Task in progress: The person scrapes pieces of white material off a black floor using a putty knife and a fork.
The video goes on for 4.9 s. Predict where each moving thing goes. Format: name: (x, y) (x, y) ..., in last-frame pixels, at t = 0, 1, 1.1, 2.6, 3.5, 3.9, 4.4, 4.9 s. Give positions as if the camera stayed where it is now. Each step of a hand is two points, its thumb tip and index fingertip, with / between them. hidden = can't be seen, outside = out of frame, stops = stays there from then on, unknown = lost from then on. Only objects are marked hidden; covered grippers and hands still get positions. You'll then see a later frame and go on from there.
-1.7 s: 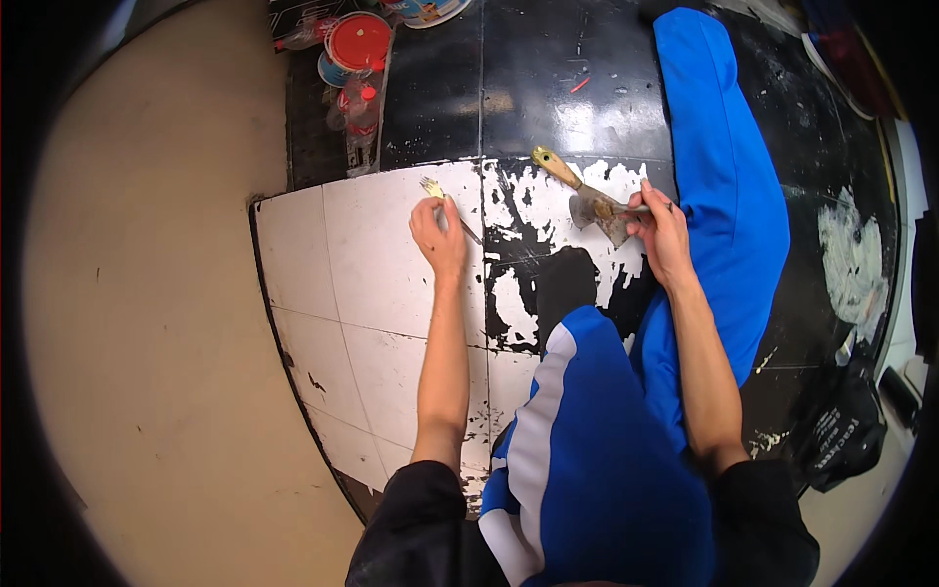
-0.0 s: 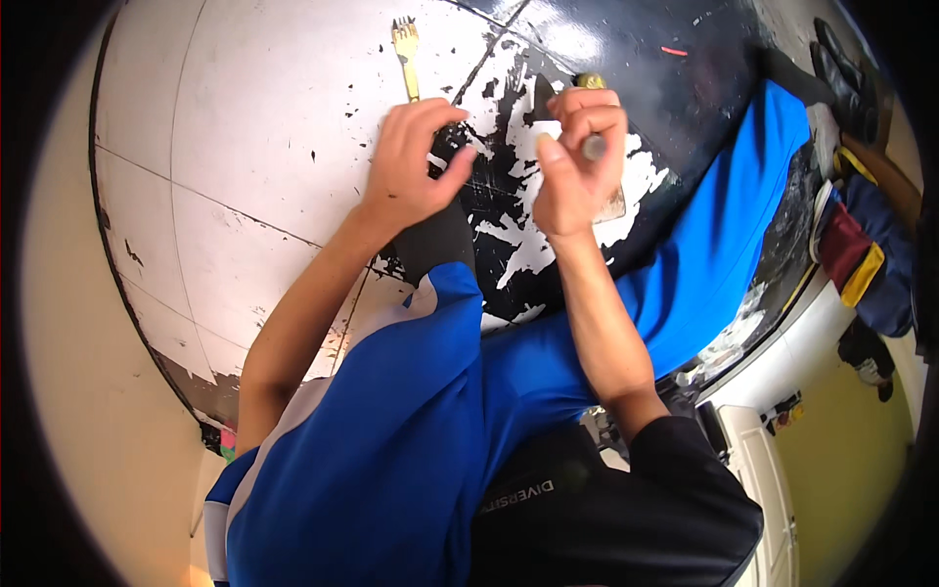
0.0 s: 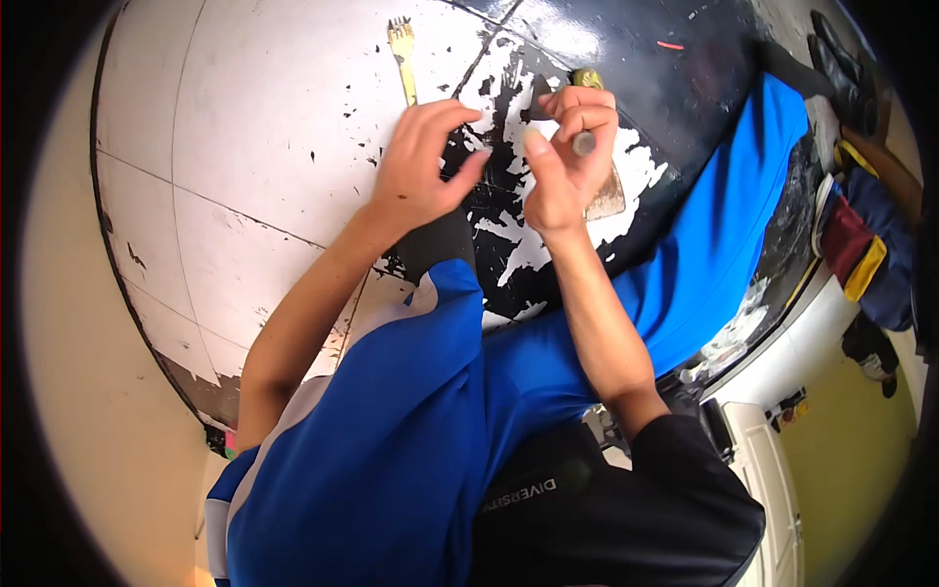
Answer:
wooden-handled putty knife: (596, 144) (585, 143) (584, 161) (552, 238) (560, 330) (548, 198) (568, 285) (544, 214)
all-metal chisel scraper: (563, 120) (504, 130) (506, 126) (498, 115) (497, 115) (497, 116) (498, 116) (502, 132)
left hand: (475, 152)/(475, 110) (503, 103)/(525, 102) (502, 100)/(526, 101) (503, 96)/(520, 91) (502, 92)/(519, 88) (507, 96)/(519, 88) (495, 98)/(520, 93) (508, 116)/(524, 108)
right hand: (529, 132)/(560, 132) (580, 163)/(605, 143) (581, 175)/(602, 161) (586, 288)/(588, 231) (603, 348)/(580, 297) (578, 258)/(577, 230) (596, 324)/(593, 280) (574, 249)/(584, 224)

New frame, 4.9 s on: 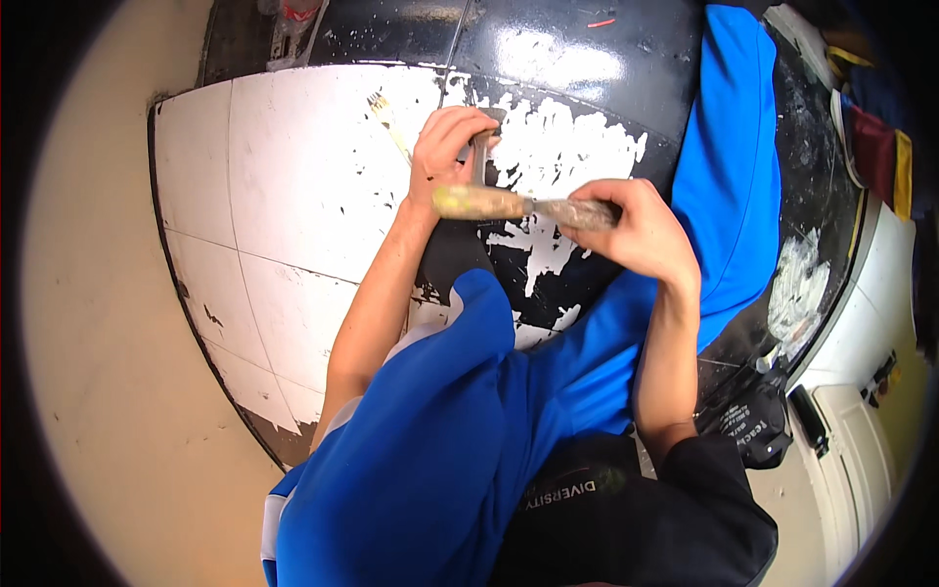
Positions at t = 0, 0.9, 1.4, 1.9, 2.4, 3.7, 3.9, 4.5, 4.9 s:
wooden-handled putty knife: (525, 207) (520, 229) (512, 200) (569, 266) (514, 220) (513, 250) (499, 207) (498, 219) (524, 266)
all-metal chisel scraper: (481, 151) (484, 147) (486, 144) (491, 149) (482, 127) (484, 145) (486, 127) (486, 135) (487, 148)
left hand: (484, 137)/(491, 125) (534, 126)/(504, 148) (520, 133)/(484, 153) (522, 132)/(493, 151) (508, 129)/(481, 146) (511, 132)/(482, 154) (515, 131)/(486, 152) (515, 136)/(490, 154) (508, 144)/(487, 157)
right hand: (563, 233)/(571, 208) (555, 275)/(563, 246) (550, 247)/(548, 218) (535, 294)/(544, 267) (517, 261)/(517, 249) (502, 277)/(520, 265) (502, 270)/(520, 258) (501, 264)/(523, 267) (503, 295)/(521, 293)

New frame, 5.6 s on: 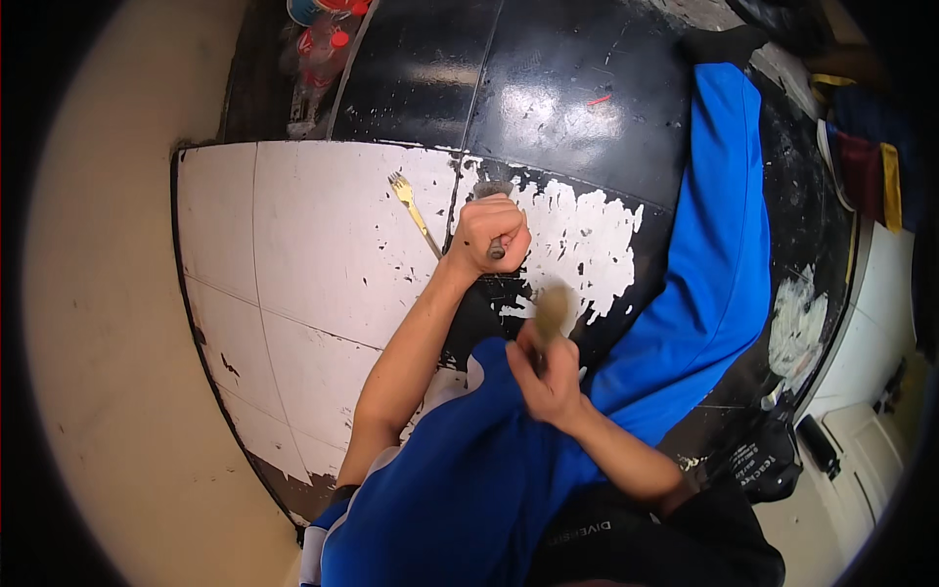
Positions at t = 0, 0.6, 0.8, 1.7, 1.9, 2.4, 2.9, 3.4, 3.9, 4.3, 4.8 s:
wooden-handled putty knife: (547, 326) (517, 280) (551, 361) (493, 288) (575, 349) (564, 321) (562, 315) (568, 312) (573, 328) (479, 296) (582, 260)
all-metal chisel scraper: (496, 227) (492, 211) (495, 222) (497, 234) (500, 233) (496, 234) (496, 228) (495, 224) (496, 222) (500, 223) (476, 199)
left hand: (519, 214)/(496, 234) (514, 218)/(495, 229) (517, 210)/(493, 227) (515, 230)/(495, 240) (517, 231)/(495, 239) (516, 228)/(494, 239) (512, 226)/(493, 235) (513, 222)/(495, 231) (513, 215)/(493, 227) (520, 219)/(499, 229) (508, 177)/(479, 202)
right hand: (502, 342)/(517, 336) (510, 332)/(518, 322) (509, 342)/(516, 332) (502, 346)/(513, 341) (510, 350)/(514, 347) (502, 346)/(510, 337) (508, 352)/(517, 340) (512, 354)/(514, 343) (510, 363)/(513, 350) (507, 348)/(509, 337) (550, 324)/(555, 318)

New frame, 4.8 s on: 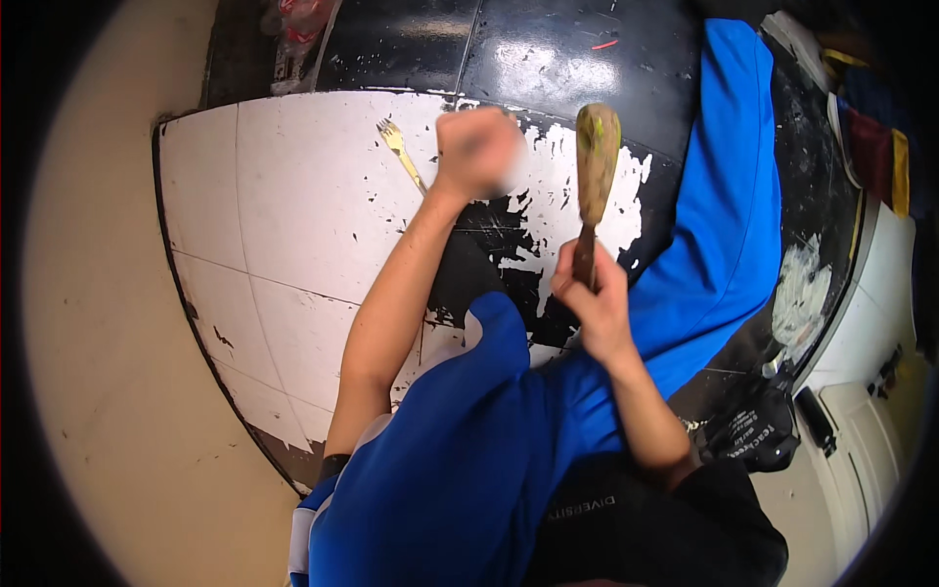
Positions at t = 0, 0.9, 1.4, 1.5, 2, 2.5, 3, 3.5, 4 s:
wooden-handled putty knife: (591, 210) (636, 172) (589, 153) (496, 167) (506, 149) (491, 171) (498, 198) (490, 204) (501, 205)
all-metal chisel scraper: (475, 144) (466, 225) (528, 257) (539, 275) (436, 228) (469, 202) (475, 248) (462, 271) (478, 269)
left hand: (509, 122)/(478, 147) (501, 204)/(477, 238) (557, 247)/(526, 261) (563, 263)/(535, 276) (487, 199)/(457, 161) (517, 173)/(508, 153) (519, 206)/(514, 193) (509, 222)/(506, 209) (519, 216)/(513, 201)
right hand: (556, 278)/(562, 272) (590, 202)/(584, 184) (511, 133)/(492, 115) (507, 151)/(491, 136) (505, 158)/(490, 141) (515, 170)/(516, 136) (459, 275)/(457, 240) (462, 265)/(455, 234) (485, 233)/(482, 206)

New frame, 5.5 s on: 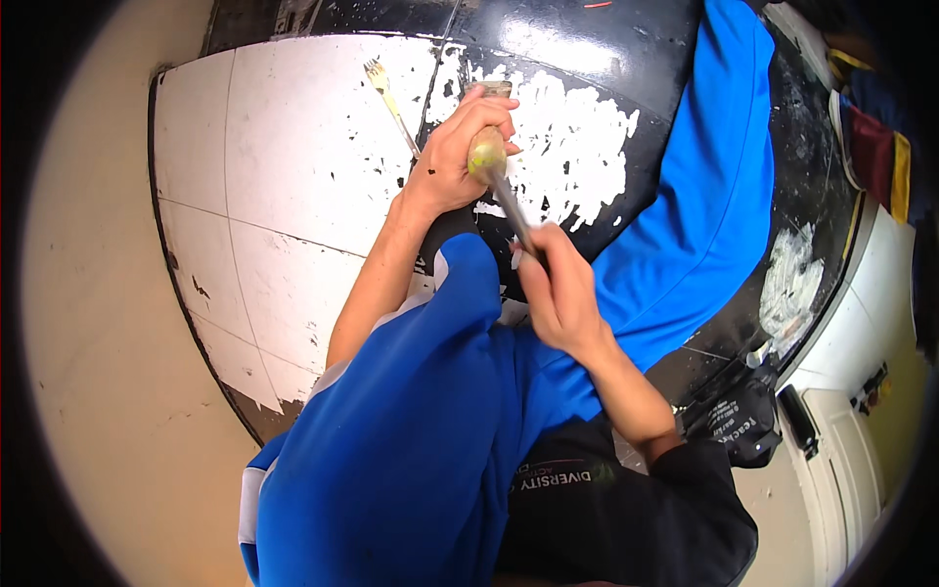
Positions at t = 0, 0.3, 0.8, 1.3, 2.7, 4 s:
wooden-handled putty knife: (490, 132) (489, 139) (489, 129) (486, 129) (476, 135) (471, 128)
all-metal chisel scraper: (516, 220) (485, 222) (550, 258) (499, 220) (493, 212) (442, 201)
right hand: (520, 266)/(525, 245) (496, 255)/(492, 247) (518, 277)/(522, 266) (504, 254)/(502, 259) (479, 242)/(482, 271) (458, 228)/(462, 245)

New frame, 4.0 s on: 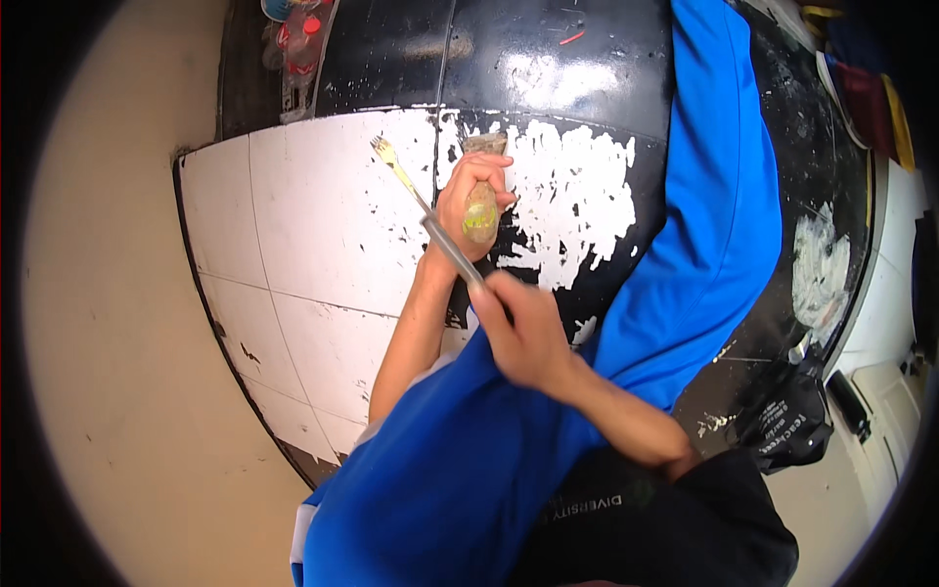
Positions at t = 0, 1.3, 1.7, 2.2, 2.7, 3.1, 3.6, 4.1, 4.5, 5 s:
wooden-handled putty knife: (483, 188) (488, 173) (487, 196) (489, 186) (489, 172) (485, 194) (487, 194) (478, 192) (436, 206) (441, 237)
all-metal chisel scraper: (464, 266) (530, 290) (514, 280) (537, 284) (560, 297) (536, 291) (496, 294) (554, 226) (657, 177) (559, 175)
left hand: (505, 189)/(497, 182) (511, 186)/(499, 177) (513, 200)/(500, 196) (513, 190)/(502, 184) (516, 182)/(501, 176) (512, 197)/(498, 191) (511, 204)/(499, 205) (507, 192)/(493, 192) (468, 195)/(460, 203) (468, 249)/(457, 247)
right hand: (481, 289)/(487, 303) (479, 294)/(495, 310) (498, 288)/(512, 310) (512, 320)/(505, 331) (496, 291)/(508, 304) (514, 306)/(520, 321) (481, 336)/(496, 346) (547, 255)/(523, 263) (630, 166)/(619, 159) (539, 128)/(531, 159)

